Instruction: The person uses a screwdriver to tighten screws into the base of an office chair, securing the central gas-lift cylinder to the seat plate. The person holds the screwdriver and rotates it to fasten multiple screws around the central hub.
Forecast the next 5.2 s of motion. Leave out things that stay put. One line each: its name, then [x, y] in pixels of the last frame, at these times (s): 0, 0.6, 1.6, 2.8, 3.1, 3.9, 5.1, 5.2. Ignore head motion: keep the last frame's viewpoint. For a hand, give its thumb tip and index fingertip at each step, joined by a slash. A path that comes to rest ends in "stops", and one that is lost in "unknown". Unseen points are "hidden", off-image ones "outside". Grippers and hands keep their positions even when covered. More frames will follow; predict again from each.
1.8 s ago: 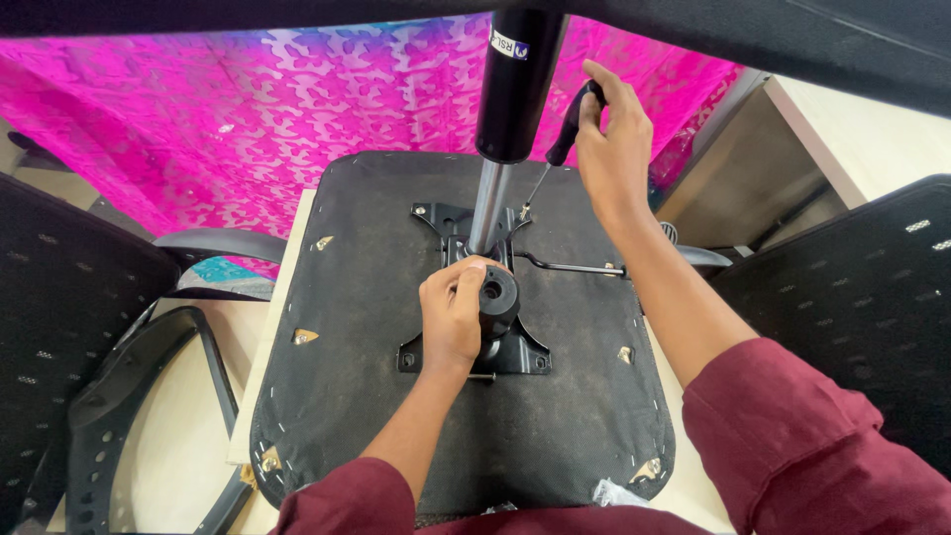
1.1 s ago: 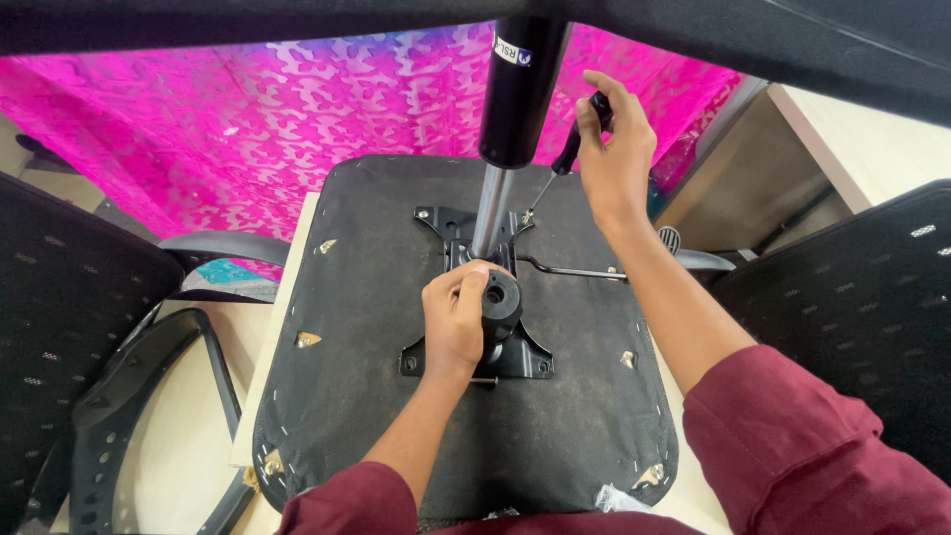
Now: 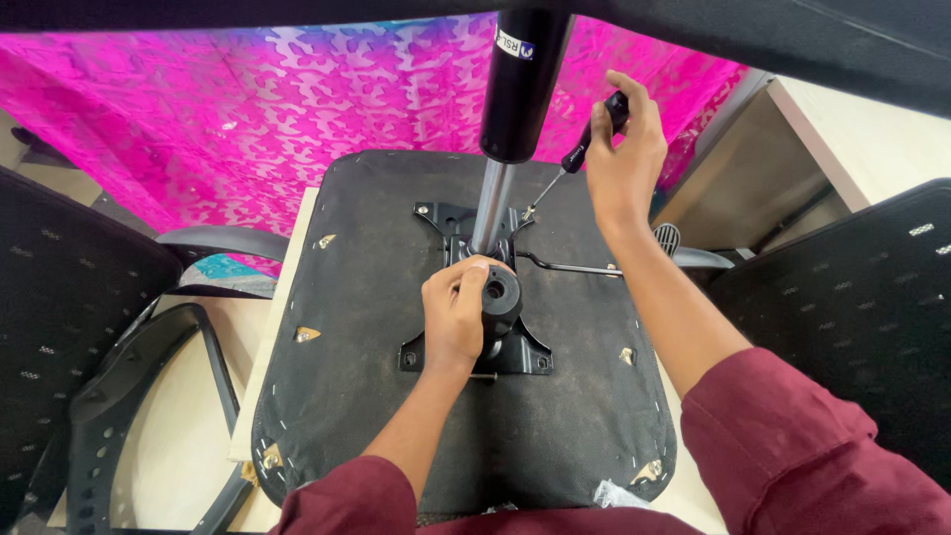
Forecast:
black-handled screwdriver: [575, 156] [594, 149] [566, 243] [567, 269] [589, 300] [574, 296] [512, 263] [511, 263]
silver screw: [529, 213] [529, 213] [532, 215] [537, 182] [521, 219] [467, 235] [494, 397] [495, 392]
left hand: [478, 268]/[506, 281] [478, 267]/[504, 279] [480, 269]/[506, 281] [475, 268]/[503, 280] [470, 265]/[500, 278] [465, 245]/[475, 242] [492, 406]/[488, 397] [489, 401]/[488, 389]
right hand: [597, 105]/[612, 73] [629, 97]/[648, 64] [561, 191]/[554, 215] [553, 185]/[557, 188] [541, 225]/[540, 226] [487, 258]/[492, 255] [471, 281]/[484, 281] [471, 282]/[485, 282]

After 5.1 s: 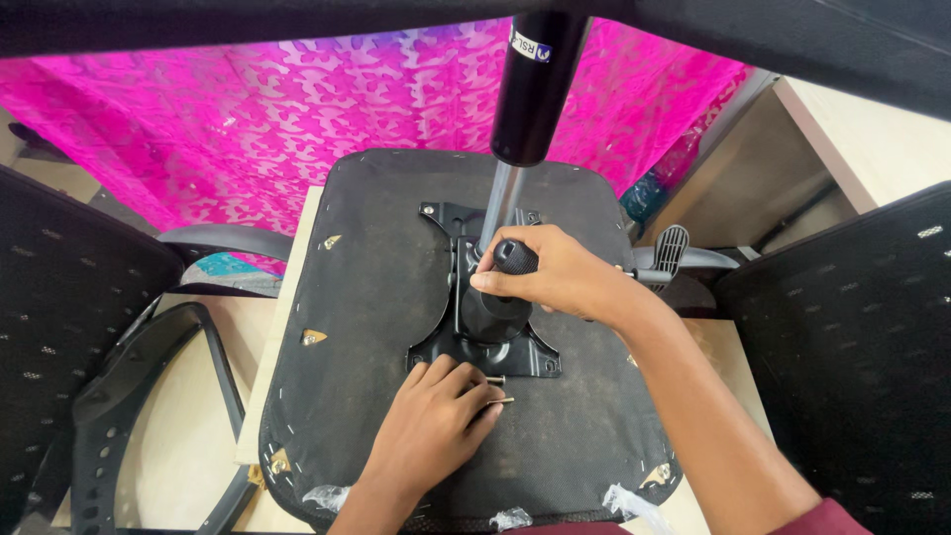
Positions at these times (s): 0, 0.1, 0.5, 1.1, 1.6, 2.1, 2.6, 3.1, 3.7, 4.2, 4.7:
black-handled screwdriver: [520, 265] [519, 264] [535, 298] [429, 224] [363, 159] [397, 148] [413, 147] [437, 147] stops
left hand: [499, 409]/[494, 399] [495, 404]/[495, 391] [471, 336]/[461, 319] [446, 243]/[414, 219] [388, 148]/[332, 119] [418, 142]/[375, 110] [432, 146]/[390, 79] [455, 109]/[458, 74] [447, 69]/[450, 33] [453, 87]/[458, 68] [455, 108]/[448, 85]
right hand: [478, 282]/[491, 283] [478, 284]/[492, 283] [472, 220]/[451, 195] [423, 194]/[430, 159] [409, 294]/[436, 298] [412, 286]/[436, 298] stops

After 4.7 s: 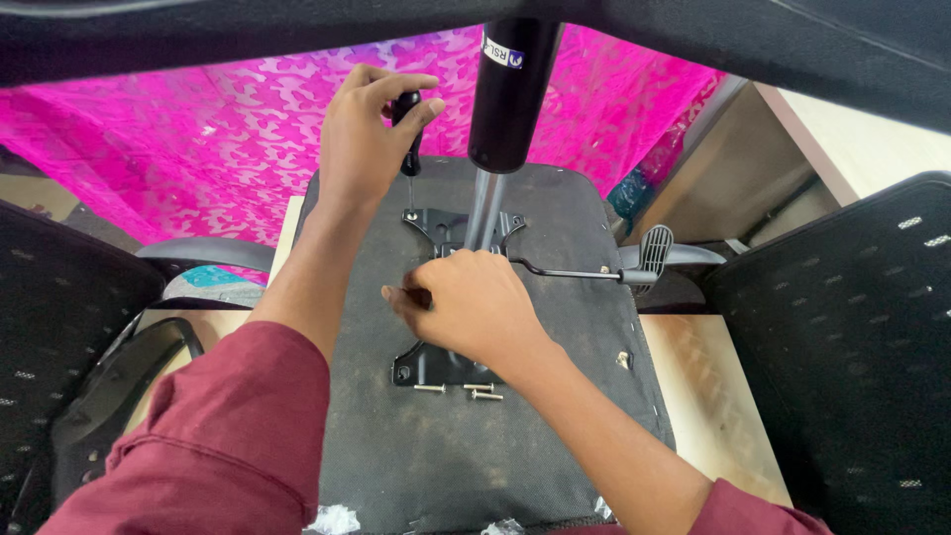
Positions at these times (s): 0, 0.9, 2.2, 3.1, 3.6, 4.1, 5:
left hand: [432, 112]/[424, 89] [425, 90]/[434, 54] [435, 112]/[430, 80] [417, 91]/[424, 53] [432, 100]/[435, 71] [427, 105]/[421, 83] [424, 95]/[428, 54]

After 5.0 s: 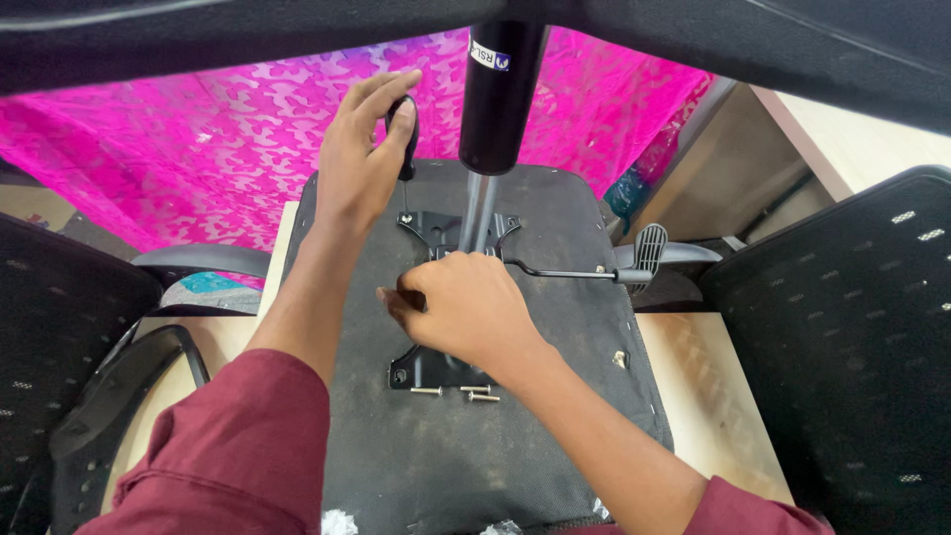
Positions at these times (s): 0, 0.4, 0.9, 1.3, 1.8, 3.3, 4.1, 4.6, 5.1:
black-handled screwdriver: [406, 158] [400, 155] [406, 156] [403, 156] [402, 156] [407, 156] [406, 157] [406, 151] [403, 138]
left hand: [414, 103]/[417, 63] [406, 99]/[409, 60] [417, 112]/[416, 81] [417, 108]/[414, 83] [414, 107]/[407, 77] [423, 114]/[418, 83] [418, 108]/[416, 85] [419, 101]/[407, 70] [409, 87]/[410, 49]

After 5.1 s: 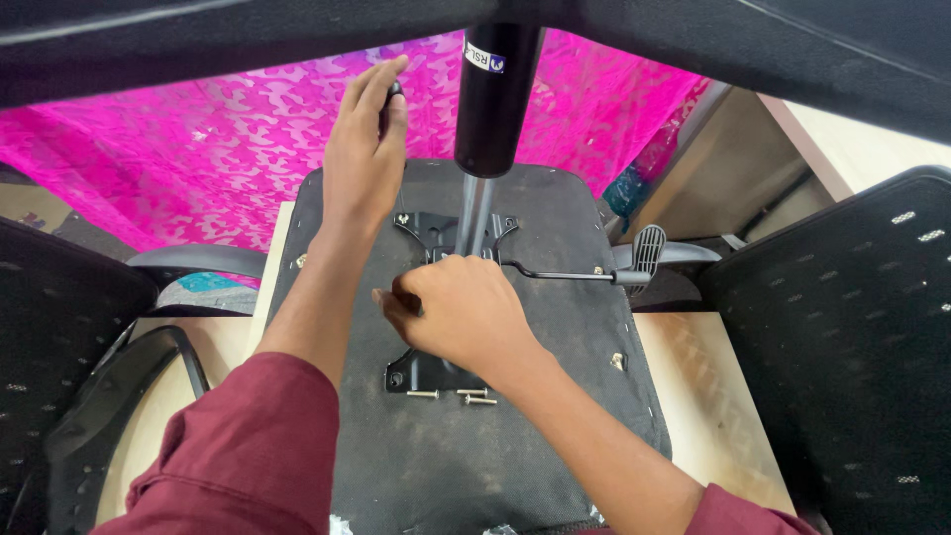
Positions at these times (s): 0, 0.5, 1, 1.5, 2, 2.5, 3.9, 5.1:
black-handled screwdriver: [397, 141] [402, 148] [408, 159] [404, 154] [404, 155] [403, 156] [403, 150] [397, 149]
left hand: [403, 90]/[404, 52] [419, 104]/[422, 76] [438, 115]/[426, 80] [410, 99]/[411, 57] [418, 109]/[415, 79] [422, 117]/[413, 89] [407, 87]/[418, 53] [398, 76]/[408, 56]

